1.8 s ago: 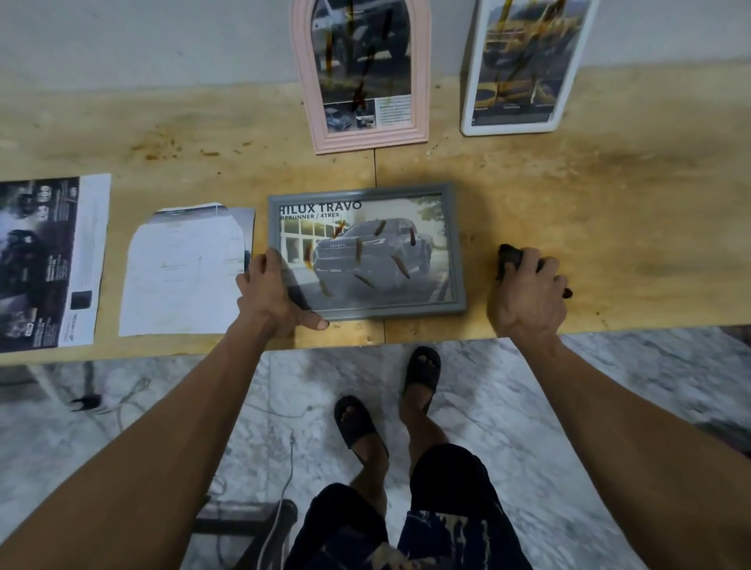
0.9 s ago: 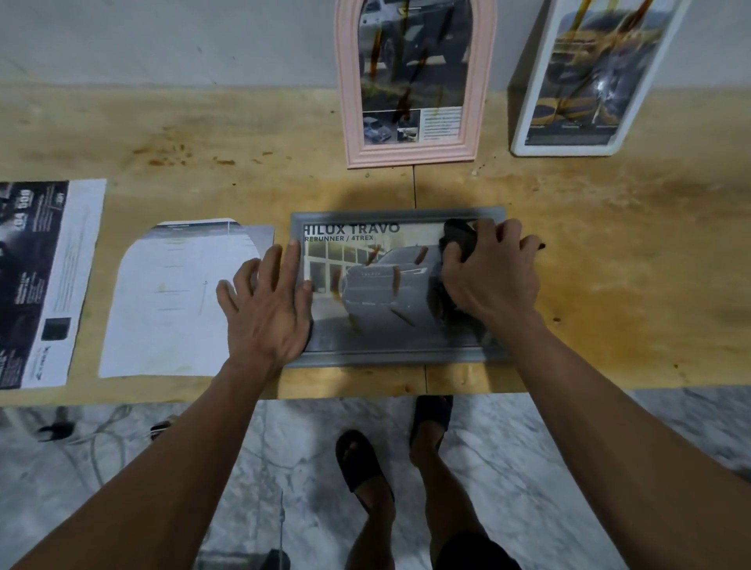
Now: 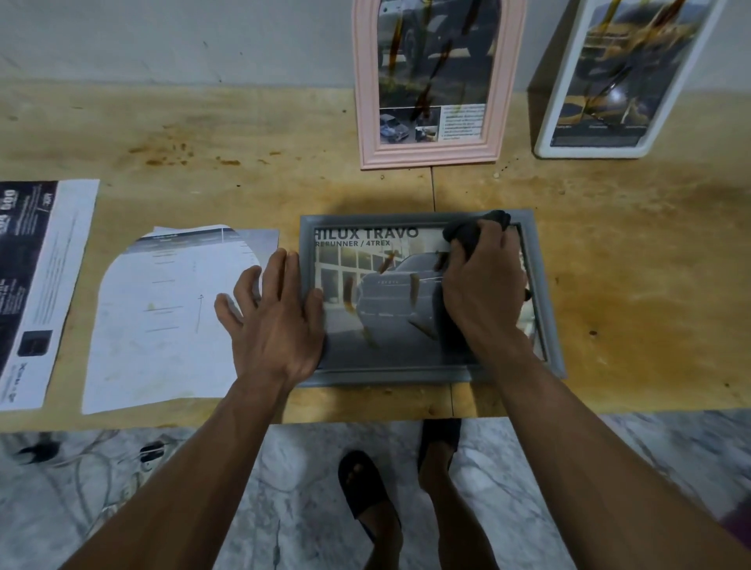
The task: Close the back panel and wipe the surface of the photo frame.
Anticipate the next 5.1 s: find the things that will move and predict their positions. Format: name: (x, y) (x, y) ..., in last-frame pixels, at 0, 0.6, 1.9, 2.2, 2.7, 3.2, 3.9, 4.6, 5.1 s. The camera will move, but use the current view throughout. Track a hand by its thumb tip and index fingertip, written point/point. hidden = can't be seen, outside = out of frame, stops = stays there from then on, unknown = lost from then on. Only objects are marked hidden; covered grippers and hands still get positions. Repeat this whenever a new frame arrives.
black cleaning cloth: (473, 239) (381, 234) (377, 355) (527, 252) (412, 247) (357, 309) (493, 249) (417, 332) (489, 242)
right hand: (462, 239)/(481, 225) (371, 241)/(383, 218) (382, 362)/(368, 345) (522, 252)/(539, 231) (407, 252)/(416, 230) (356, 311)/(350, 301) (490, 263)/(506, 236) (418, 346)/(424, 331) (500, 243)/(498, 216)

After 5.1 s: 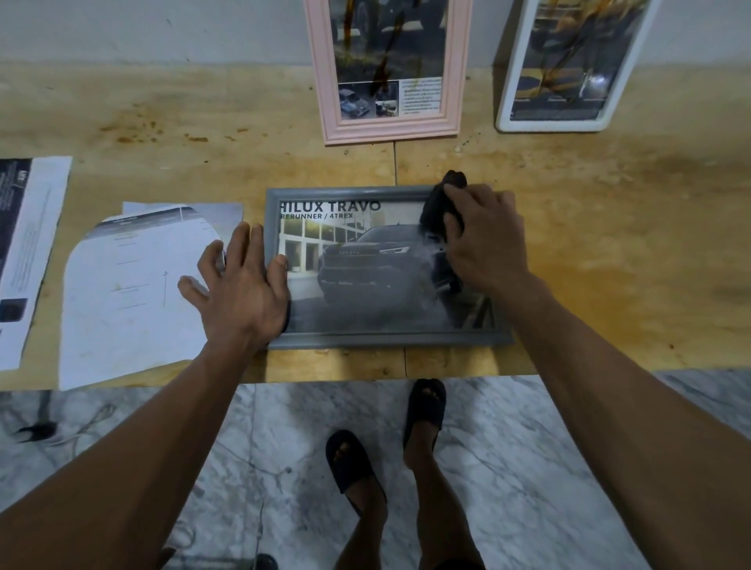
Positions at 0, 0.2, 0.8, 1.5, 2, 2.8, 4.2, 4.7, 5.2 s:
black cleaning cloth: (444, 212) (429, 237) (468, 277) (324, 310) (289, 293) (294, 210) (433, 211) (430, 281) (470, 316)
left hand: (275, 253)/(256, 226) (273, 253)/(257, 227) (273, 253)/(257, 226) (270, 255)/(259, 229) (258, 253)/(258, 228) (258, 250)/(258, 228) (276, 252)/(258, 229) stops
right hand: (453, 212)/(452, 187) (438, 252)/(433, 234) (485, 285)/(482, 272) (332, 325)/(334, 312) (306, 275)/(291, 266) (292, 212)/(299, 209) (443, 213)/(436, 191) (441, 276)/(440, 269) (479, 310)/(479, 310)

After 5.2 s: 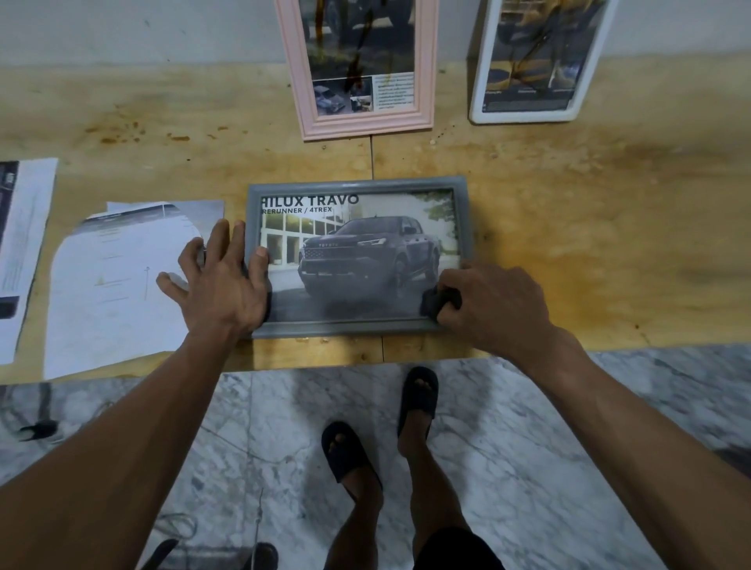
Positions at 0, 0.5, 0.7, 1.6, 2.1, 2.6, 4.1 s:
gray rectangular photo frame with truck picture: (361, 255) (361, 255) (361, 255) (350, 262) (247, 206) (70, 125) (124, 32)
black cleaning cloth: (441, 301) (526, 260) (525, 260) (533, 276) stops
left hand: (258, 246)/(241, 225) (257, 246)/(242, 225) (258, 246)/(241, 224) (234, 251)/(241, 274) outside/(20, 231) outside (4, 55)/(11, 34)
right hand: (449, 295)/(451, 295) (513, 268)/(535, 250) (507, 275)/(541, 253) (472, 251)/(463, 266) (465, 179)/(449, 175) (350, 71)/(330, 64) (242, 41)/(250, 23)

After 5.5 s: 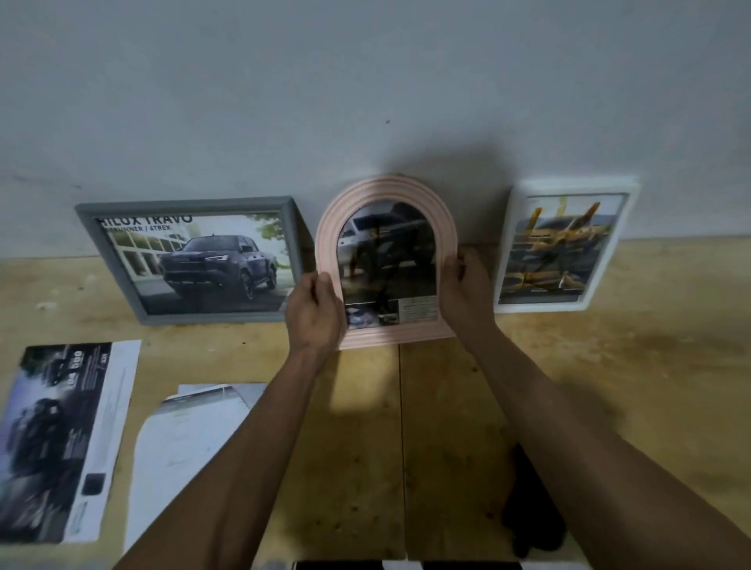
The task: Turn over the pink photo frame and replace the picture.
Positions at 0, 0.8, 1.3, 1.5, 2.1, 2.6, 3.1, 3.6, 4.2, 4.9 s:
pink arched photo frame: (387, 263) (346, 441) (339, 526) (352, 528) (379, 476) (389, 444) (390, 441) (398, 438) (414, 438) (444, 448)
brown arched backing board: hidden hidden outside outside (376, 525) (389, 483) (391, 478) (390, 458) (360, 467) (335, 491)
arched car brochure cutout with dashboard photos: (387, 266) (343, 448) hidden hidden hidden hidden hidden hidden (396, 463) (396, 463)
left hand: (320, 273)/(330, 292) (251, 458)/(278, 459) (246, 492)/(251, 496) (282, 529)/(271, 527) (337, 552)/(299, 513) (360, 520)/(304, 492) (356, 505)/(317, 474) (360, 460)/(318, 457) (316, 470)/(299, 479) (289, 493)/(275, 487)
right hand: (453, 256)/(447, 263) (431, 505)/(409, 491) outside outside (448, 530)/(457, 514) (473, 485)/(466, 476) (438, 498)/(470, 448) (437, 499)/(467, 448) (440, 495)/(452, 452) (442, 493)/(463, 454)

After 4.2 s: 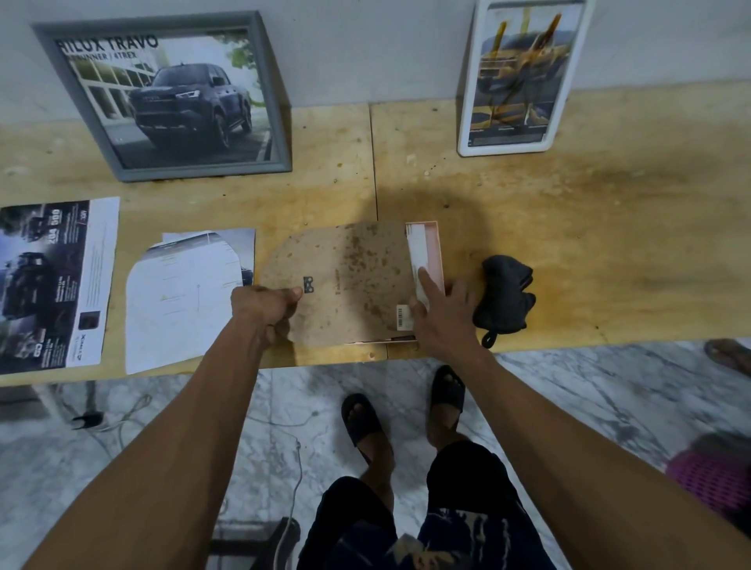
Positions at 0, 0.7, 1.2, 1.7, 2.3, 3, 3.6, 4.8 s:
pink arched photo frame: (393, 282) (420, 280) (373, 302) (373, 302) (373, 302) (373, 302) (369, 282) (358, 300)
brown arched backing board: (343, 283) (322, 287) (351, 226) (371, 154) stops
arched car brochure cutout with dashboard photos: (418, 253) (418, 253) (418, 253) (418, 253) (418, 253) (418, 253) (366, 281) (363, 264)
left hand: (302, 291)/(287, 300) (277, 295)/(264, 295) (293, 221)/(264, 217) (343, 172)/(307, 164) (346, 170)/(317, 164) (314, 234)/(294, 237) (328, 293)/(298, 279) (309, 255)/(295, 264)
right hand: (415, 297)/(425, 266) (416, 280)/(434, 252) (416, 196)/(461, 167) (408, 169)/(430, 151) (413, 172)/(426, 158) (410, 221)/(423, 202) (385, 310)/(396, 278) (422, 249)/(432, 239)

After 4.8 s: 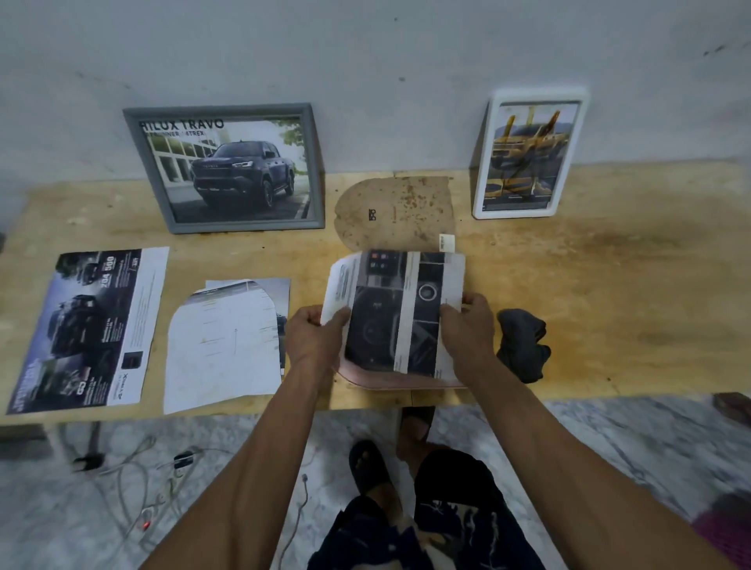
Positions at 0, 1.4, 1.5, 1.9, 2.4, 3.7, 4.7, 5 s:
arched car brochure cutout with dashboard photos: (393, 315) (91, 336) (85, 336) (95, 334) stops
white arched paper cutout: (223, 347) (223, 347) (223, 347) (223, 347) (223, 347) (259, 336) (426, 357) (408, 343)
left hand: (345, 306)/(331, 314) (35, 354)/(10, 336) (29, 352)/(13, 333) (42, 346)/(31, 329) (93, 325)/(85, 326) (224, 355)/(208, 341) (383, 375)/(355, 366) (362, 364)/(339, 353)
right hand: (448, 304)/(456, 294) (123, 334)/(128, 325) (113, 336)/(118, 330) (129, 337)/(124, 333) (207, 327)/(228, 315) (318, 307)/(345, 297) (478, 346)/(485, 332) (465, 344)/(464, 326)

